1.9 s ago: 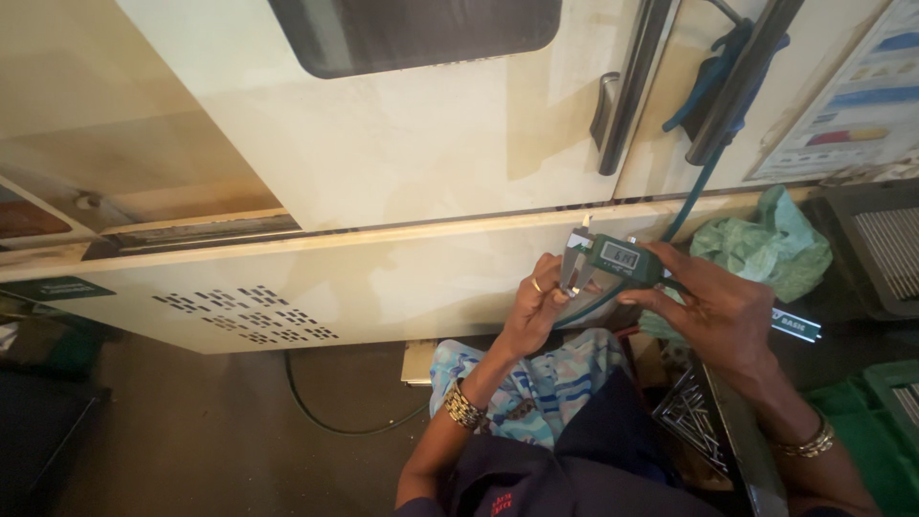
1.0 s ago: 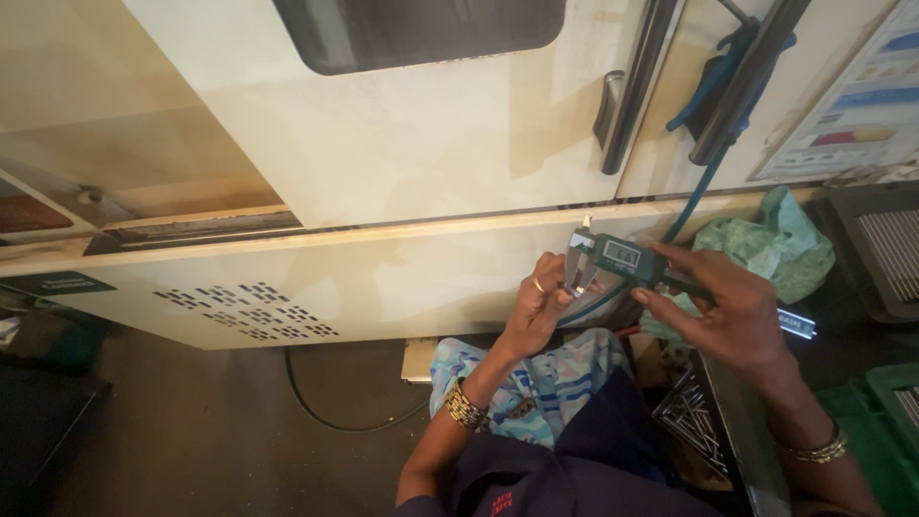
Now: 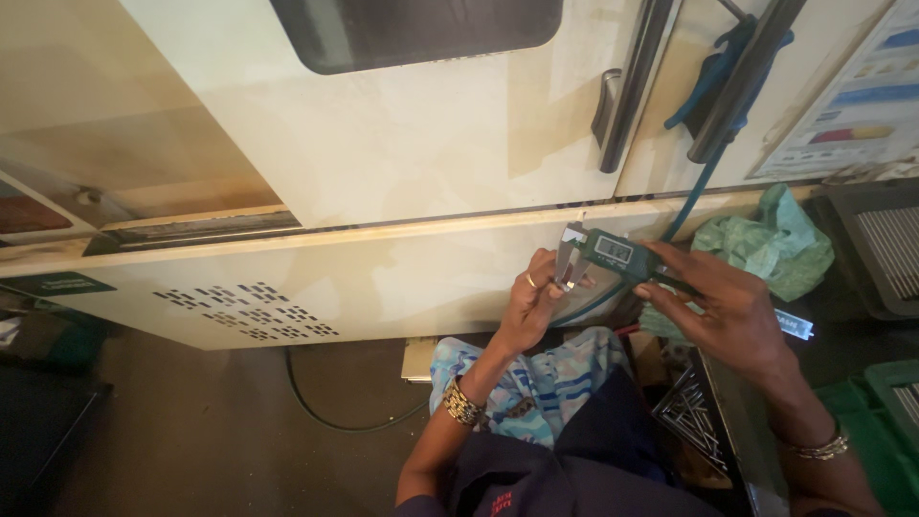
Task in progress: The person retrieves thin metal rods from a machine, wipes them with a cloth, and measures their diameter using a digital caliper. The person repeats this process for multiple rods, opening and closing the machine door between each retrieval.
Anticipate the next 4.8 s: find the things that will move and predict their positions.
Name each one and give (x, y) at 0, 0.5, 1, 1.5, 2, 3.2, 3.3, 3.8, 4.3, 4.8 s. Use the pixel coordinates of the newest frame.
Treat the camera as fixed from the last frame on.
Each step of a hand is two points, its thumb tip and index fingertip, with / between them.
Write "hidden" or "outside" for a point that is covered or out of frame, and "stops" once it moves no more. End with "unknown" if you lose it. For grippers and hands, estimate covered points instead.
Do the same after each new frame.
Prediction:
green digital caliper: (627, 258) (625, 265) (646, 262) (792, 287) (778, 307) (777, 297) (772, 297) (772, 297) hidden hidden
cream sliding machine door with window: (416, 109) (416, 109) (416, 109) (416, 109) (413, 90) (346, 87) (331, 84) (247, 91) (128, 48) (103, 45)
thin metal rod: (567, 286) (564, 291) (583, 288) (560, 178) (636, 28) (538, 35) (511, 41) (385, 13) outside (214, 1)
left hand: (560, 288)/(584, 284) (557, 292)/(583, 263) (581, 289)/(593, 283) (575, 167)/(578, 144) (655, 11)/outside (554, 13)/outside (522, 15)/outside outside outside outside
right hand: (644, 293)/(648, 242) (643, 301)/(650, 247) (645, 289)/(668, 240) (771, 287)/(810, 297) (764, 295)/(811, 304) (785, 303)/(808, 313) (777, 300)/(801, 316) (557, 204)/(558, 184) outside outside

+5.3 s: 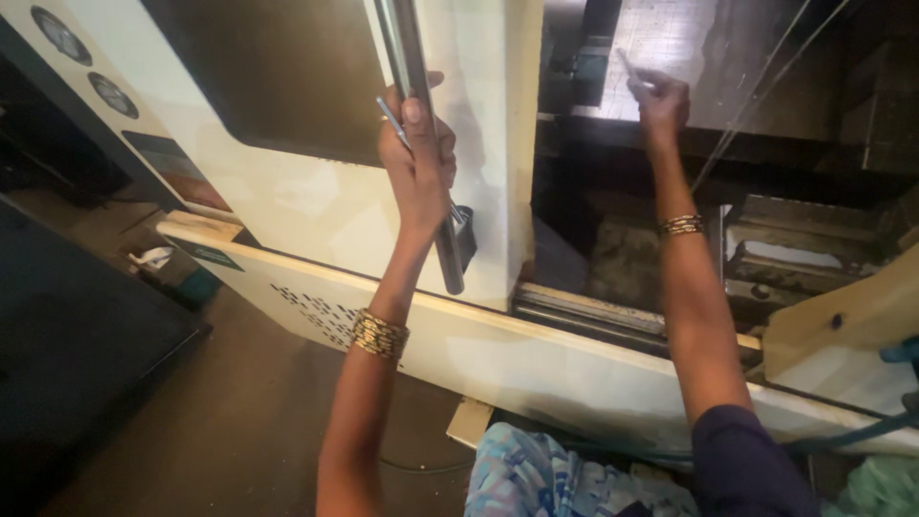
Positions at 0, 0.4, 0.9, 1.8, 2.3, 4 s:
cream sliding machine door with window: (316, 144) (317, 140) (323, 147) (339, 169) (329, 169) (437, 195)
thin metal rod: (418, 158) (414, 152) (417, 155) (434, 160) (424, 167) (587, 268)
left hand: (410, 103)/(439, 84) (405, 97)/(434, 82) (409, 102)/(438, 89) (429, 110)/(459, 96) (415, 114)/(447, 100) (572, 214)/(619, 220)
right hand: (623, 57)/(633, 45) (622, 49)/(624, 39) (658, 35)/(676, 21) (631, 58)/(646, 30) (612, 78)/(639, 28) outside

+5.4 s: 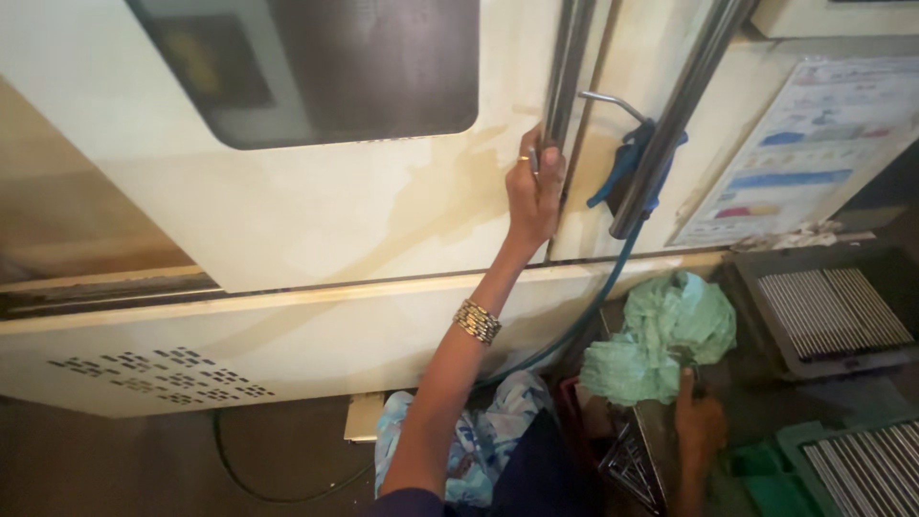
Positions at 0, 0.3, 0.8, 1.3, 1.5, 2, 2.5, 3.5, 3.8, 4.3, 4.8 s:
green digital caliper: (686, 362) (685, 386) (719, 427) (598, 398) (550, 398) (558, 387) (497, 405) (484, 434) (488, 436) (490, 435) (496, 435)
cream sliding machine door with window: (345, 151) (332, 162) (330, 182) (338, 209) stops
thin metal rod: (534, 161) (531, 168) (530, 201) (513, 376) (507, 370) (463, 360) (483, 349) (460, 339) stops
left hand: (553, 151)/(553, 125) (548, 158)/(544, 126) (546, 191)/(526, 146) (529, 341)/(550, 343) (529, 347)/(542, 337) (459, 326)/(461, 330) (457, 339)/(480, 325) (453, 301)/(468, 286) (457, 306)/(473, 288) (457, 296)/(483, 276) (461, 295)/(487, 275)
right hand: (682, 357)/(697, 389) (664, 375)/(695, 423) (695, 419)/(743, 455) (601, 418)/(629, 383) (558, 414)/(573, 371) (564, 396)/(586, 368) (516, 420)/(526, 377) (512, 435)/(512, 396) stops

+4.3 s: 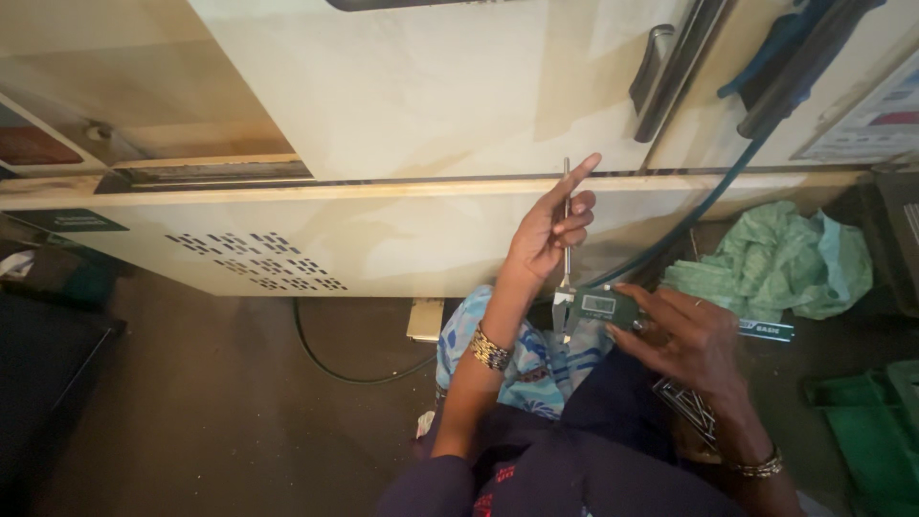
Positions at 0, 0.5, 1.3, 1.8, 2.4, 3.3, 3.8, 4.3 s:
green digital caliper: (612, 307) (615, 307) (609, 301) (608, 301) (607, 301) (609, 300) (609, 304) (637, 343)
thin metal rod: (567, 223) (571, 222) (562, 220) (560, 221) (561, 222) (562, 223) (558, 225) (550, 233)
left hand: (570, 178)/(597, 160) (574, 178)/(602, 160) (566, 176)/(593, 157) (563, 177)/(590, 158) (566, 182)/(590, 160) (565, 180)/(591, 161) (556, 177)/(588, 165) (537, 188)/(582, 186)
right hand: (614, 328)/(622, 290) (615, 328)/(626, 289) (611, 323)/(627, 283) (610, 322)/(627, 285) (609, 320)/(628, 284) (611, 319)/(630, 283) (613, 324)/(628, 288) (642, 354)/(643, 314)

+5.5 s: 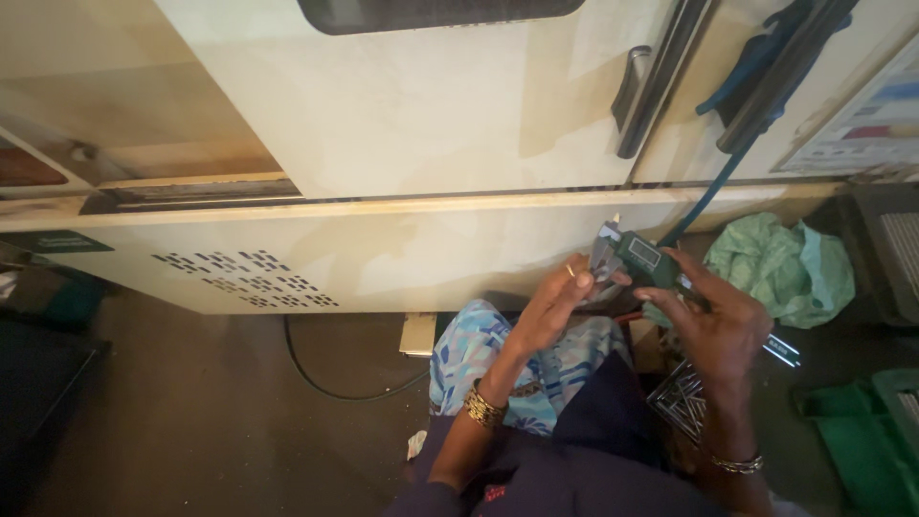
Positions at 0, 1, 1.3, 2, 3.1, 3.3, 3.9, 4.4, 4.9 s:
green digital caliper: (653, 263) (656, 283) (657, 273) stops
thin metal rod: (595, 279) (590, 307) (594, 304) (602, 300) (603, 292) (604, 295) (598, 295) (593, 303) (599, 297)
left hand: (583, 277)/(616, 282) (583, 307)/(620, 300) (583, 300)/(621, 294) (593, 300)/(623, 295) (590, 294)/(618, 289) (592, 296)/(620, 295) (588, 292)/(613, 288) (584, 302)/(610, 302) (590, 296)/(613, 294)
right hand: (644, 288)/(673, 249) (647, 315)/(683, 260) (673, 308)/(685, 256) (670, 300)/(688, 249) (665, 290)/(683, 246) (670, 292)/(681, 247) (682, 295)/(688, 252) (684, 303)/(691, 265) (672, 303)/(690, 255)

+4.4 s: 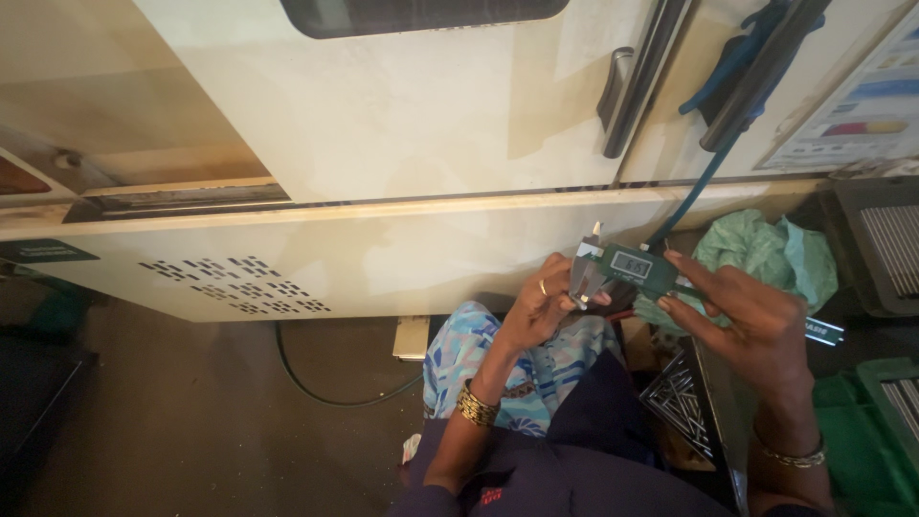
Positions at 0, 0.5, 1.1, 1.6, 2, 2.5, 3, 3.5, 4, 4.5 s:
thin metal rod: (582, 300) (587, 294) (593, 292) (590, 291) (586, 294) (586, 297) (576, 285) (573, 289) (577, 280) (587, 277)
left hand: (572, 300)/(598, 299) (579, 293)/(601, 291) (584, 290)/(602, 290) (581, 294)/(599, 287) (577, 297)/(601, 293) (582, 295)/(594, 295) (568, 289)/(592, 283) (566, 290)/(588, 289) (574, 283)/(573, 284) (579, 280)/(578, 283)
right hand: (670, 298)/(676, 261) (659, 299)/(675, 251) (655, 286)/(671, 244) (654, 290)/(672, 246) (649, 293)/(668, 248) (667, 296)/(667, 253) (659, 290)/(665, 247) (654, 291)/(662, 249) (658, 285)/(666, 243) (657, 287)/(670, 239)

